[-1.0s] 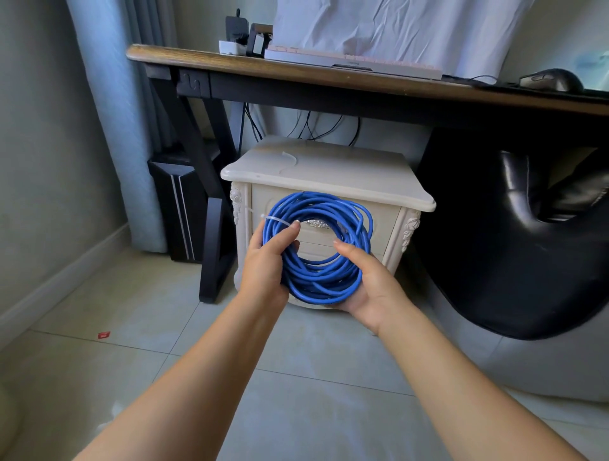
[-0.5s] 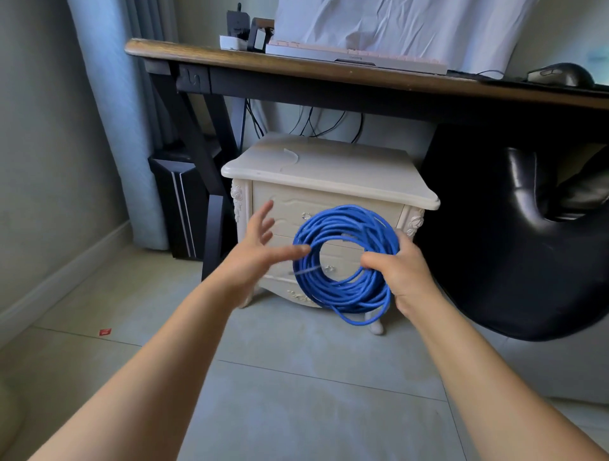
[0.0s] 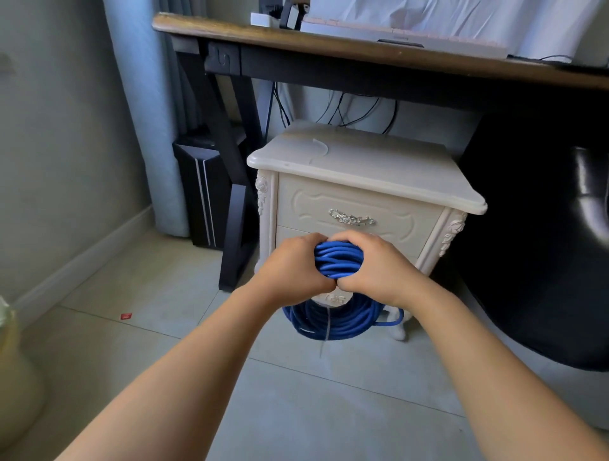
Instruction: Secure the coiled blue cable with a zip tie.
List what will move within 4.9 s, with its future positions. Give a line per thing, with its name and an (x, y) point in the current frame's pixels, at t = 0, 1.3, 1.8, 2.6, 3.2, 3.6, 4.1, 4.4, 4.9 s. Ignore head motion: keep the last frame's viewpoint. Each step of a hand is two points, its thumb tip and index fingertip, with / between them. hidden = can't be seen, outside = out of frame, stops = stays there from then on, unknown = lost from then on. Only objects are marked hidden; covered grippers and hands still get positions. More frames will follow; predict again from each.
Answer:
coiled blue cable: (333, 290) (268, 244) (282, 247) (351, 283) (347, 277) (351, 287) (345, 303) (347, 310) (348, 313)
white zip tie: (324, 145) (319, 151) (314, 166) (349, 276) (364, 257) (350, 261) (349, 267) (360, 269) (361, 273)
left hand: (328, 279)/(335, 250) (251, 241)/(248, 231) (267, 240)/(263, 236) (335, 282)/(338, 271) (327, 280)/(324, 263) (335, 293)/(336, 254) (334, 297)/(346, 233) (337, 306)/(354, 239) (339, 310)/(359, 239)
right hand: (335, 283)/(322, 239) (324, 161)/(319, 162) (334, 130)/(334, 130) (370, 248)/(361, 252) (373, 241)/(364, 249) (354, 246)/(347, 250) (350, 249)/(349, 252) (358, 256)/(356, 256) (359, 265)/(356, 262)

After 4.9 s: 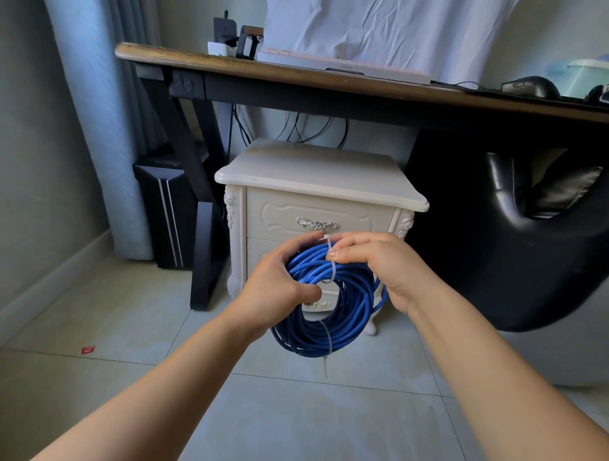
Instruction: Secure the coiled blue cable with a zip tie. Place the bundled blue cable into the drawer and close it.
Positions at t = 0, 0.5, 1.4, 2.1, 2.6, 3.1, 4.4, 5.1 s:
coiled blue cable: (324, 299) (322, 300) (316, 300) (309, 297) (307, 293) (278, 258) (315, 226) (321, 200)
white zip tie: (332, 259) (331, 260) (328, 262) (323, 255) (312, 249) (261, 220) (310, 214) hidden
white drawer with silver handle: (317, 222) (317, 222) (317, 222) (317, 222) (317, 222) (317, 222) (314, 279) (316, 249)
left hand: (316, 298)/(327, 235) (317, 299)/(327, 234) (322, 294)/(327, 242) (328, 274)/(325, 234) (318, 262)/(312, 237) (269, 230)/(262, 213) (267, 221)/(277, 242) (302, 237)/(287, 209)
right hand: (330, 257)/(327, 254) (330, 258)/(326, 257) (325, 256)/(323, 255) (329, 232)/(318, 233) (330, 224)/(315, 219) (309, 235)/(313, 220) (326, 218)/(329, 225) (339, 245)/(340, 230)

